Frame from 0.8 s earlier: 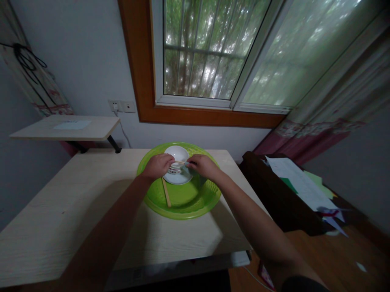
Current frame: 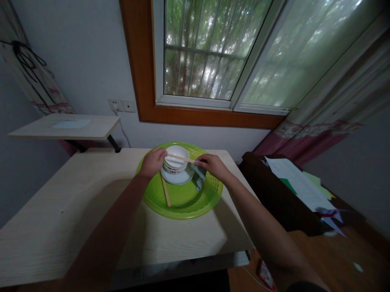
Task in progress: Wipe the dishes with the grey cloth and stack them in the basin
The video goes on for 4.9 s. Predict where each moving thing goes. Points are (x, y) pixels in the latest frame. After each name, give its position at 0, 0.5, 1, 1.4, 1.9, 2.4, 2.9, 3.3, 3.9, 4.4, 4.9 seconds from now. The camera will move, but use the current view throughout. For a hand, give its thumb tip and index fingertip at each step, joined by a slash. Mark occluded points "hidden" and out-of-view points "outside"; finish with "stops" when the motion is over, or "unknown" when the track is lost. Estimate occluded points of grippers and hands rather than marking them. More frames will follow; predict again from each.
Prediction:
grey cloth: (199, 176) (205, 171) (197, 158) (199, 151) (188, 165) (182, 171) (187, 175) (200, 177) (193, 179) (183, 177) (198, 178)
pair of wooden chopsticks: (182, 159) (183, 156) (182, 158) (178, 151) (183, 159) (182, 161) (182, 163) (184, 162) (184, 165) (183, 163) (182, 162)
left hand: (166, 153)/(168, 156) (164, 152)/(166, 156) (168, 156)/(169, 159) (162, 151)/(164, 154) (170, 156)/(170, 160) (172, 158)/(172, 161) (171, 158)/(171, 161) (169, 157)/(170, 160) (173, 160)/(174, 163) (175, 162)/(175, 166) (167, 157)/(168, 160)
right hand: (196, 163)/(196, 163) (210, 155)/(209, 153) (198, 141)/(205, 139) (207, 142)/(213, 141) (196, 144)/(202, 140) (179, 164)/(178, 159) (184, 164)/(183, 163) (197, 167)/(196, 167) (190, 168)/(190, 169) (181, 167)/(182, 168) (196, 168)/(195, 168)

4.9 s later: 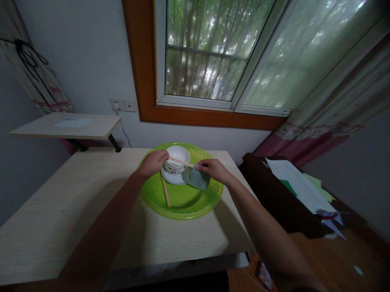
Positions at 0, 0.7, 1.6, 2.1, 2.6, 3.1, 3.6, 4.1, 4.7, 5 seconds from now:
grey cloth: (198, 178) (201, 162) (176, 175) (178, 178) (188, 179) (189, 178) (198, 177) (187, 174) (186, 179) (186, 166)
pair of wooden chopsticks: (183, 162) (181, 174) (173, 169) (175, 170) (177, 170) (175, 169) (170, 165) (183, 177) (181, 170) (188, 155)
left hand: (167, 157)/(168, 161) (162, 165)/(160, 170) (170, 167)/(168, 172) (169, 167)/(169, 171) (161, 163)/(160, 168) (160, 163)/(159, 167) (150, 160)/(149, 165) (163, 165)/(163, 169) (168, 156)/(168, 149) (179, 169)/(175, 175)
right hand: (196, 168)/(196, 168) (202, 154)/(202, 154) (179, 169)/(180, 172) (179, 175)/(178, 175) (191, 177)/(190, 176) (187, 176)/(186, 172) (197, 173)/(196, 172) (185, 172)/(184, 170) (181, 174)/(181, 168) (187, 159)/(188, 155)

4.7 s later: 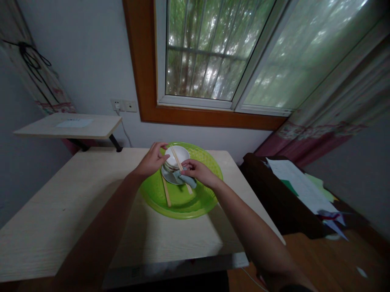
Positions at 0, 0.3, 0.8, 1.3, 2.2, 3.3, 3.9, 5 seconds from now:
grey cloth: (186, 178) (186, 166) (187, 165) (202, 156) (191, 155) (180, 176) (190, 166) (183, 170)
pair of wooden chopsticks: (182, 170) (188, 155) (190, 155) (183, 157) (181, 169) (161, 161) (172, 173) (176, 166)
left hand: (168, 156)/(168, 149) (179, 169)/(175, 175) (181, 178)/(176, 181) (168, 165)/(164, 170) (169, 164)/(166, 171) (144, 147)/(143, 151) (161, 151)/(158, 155) (175, 161)/(173, 164)
right hand: (181, 174)/(182, 168) (187, 159)/(188, 155) (188, 158)/(192, 153) (207, 150)/(212, 148) (194, 155)/(196, 152) (179, 176)/(178, 168) (191, 157)/(192, 153) (181, 172)/(182, 166)

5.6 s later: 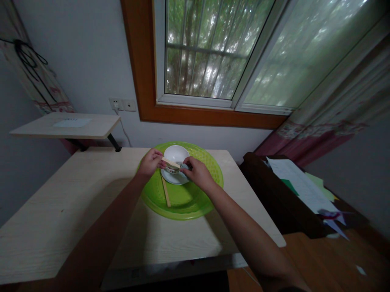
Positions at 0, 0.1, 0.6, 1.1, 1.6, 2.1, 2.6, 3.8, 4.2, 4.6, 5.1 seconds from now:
grey cloth: (184, 168) (184, 168) (189, 164) (185, 176) (185, 179) (186, 164) (178, 174) (187, 163) (181, 180) (186, 191) (188, 191)
pair of wooden chopsticks: (172, 163) (171, 163) (180, 170) (175, 166) (158, 161) (178, 169) (170, 161) (171, 165) (175, 169) (177, 183) (177, 186)
left hand: (165, 157)/(162, 156) (161, 155)/(159, 154) (173, 163)/(171, 161) (170, 160)/(167, 159) (136, 150)/(132, 148) (168, 157)/(165, 155) (171, 161)/(168, 160) (155, 151)/(156, 151) (166, 158)/(168, 158) (158, 159)/(161, 158) (167, 174)/(166, 179)
right hand: (182, 170)/(183, 165) (183, 169)/(184, 165) (189, 159)/(192, 156) (179, 172)/(181, 166) (181, 173)/(182, 167) (188, 160)/(190, 156) (178, 172)/(179, 166) (190, 161)/(192, 150) (181, 177)/(177, 170) (186, 187)/(180, 184) (188, 188)/(182, 185)

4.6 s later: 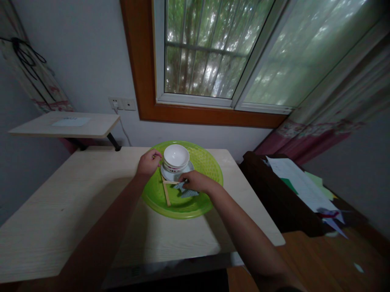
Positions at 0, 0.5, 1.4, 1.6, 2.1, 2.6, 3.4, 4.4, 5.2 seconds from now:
grey cloth: (186, 190) (187, 190) (188, 190) (186, 192) (185, 196) (183, 203) hidden (185, 200) (191, 199)
pair of wooden chopsticks: (177, 182) (177, 185) (179, 186) (177, 187) (171, 183) (169, 183) hidden (170, 191) (174, 188)
pair of wooden chopsticks: (166, 190) (166, 191) (170, 183) (172, 168) (161, 156) stops
left hand: (158, 158)/(160, 157) (167, 173)/(166, 178) (167, 182)/(167, 182) (171, 171)/(172, 172) (162, 156)/(163, 156) stops
right hand: (186, 187)/(180, 183) (188, 187)/(182, 184) (190, 186)/(185, 184) (187, 189)/(181, 186) (183, 192)/(177, 190) (182, 202)/(172, 196) unknown

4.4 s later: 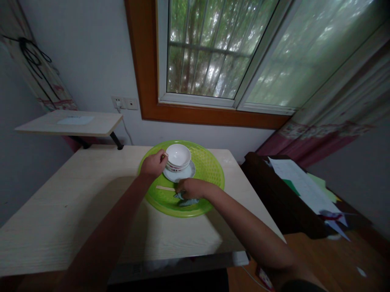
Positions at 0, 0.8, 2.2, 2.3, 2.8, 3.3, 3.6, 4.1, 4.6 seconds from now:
grey cloth: (186, 200) (192, 199) (179, 170) (180, 170) (186, 165) (180, 163) (177, 167) (177, 170) (187, 158)
pair of wooden chopsticks: (172, 190) (175, 187) (178, 184) stops
left hand: (166, 156)/(166, 157) (166, 156)/(167, 157) (170, 157)/(167, 159) (169, 155)/(165, 158) (147, 146)/(144, 151) (173, 160)/(170, 163) (172, 159)/(170, 161) (150, 147)/(148, 152) (150, 146)/(147, 152)
right hand: (184, 197)/(177, 196) (191, 194)/(187, 193) (178, 166)/(177, 162) (178, 167)/(177, 163) (186, 164)/(185, 160) (181, 161)/(178, 156) (176, 166)/(173, 162) (177, 167)/(175, 165) (189, 154)/(189, 152)

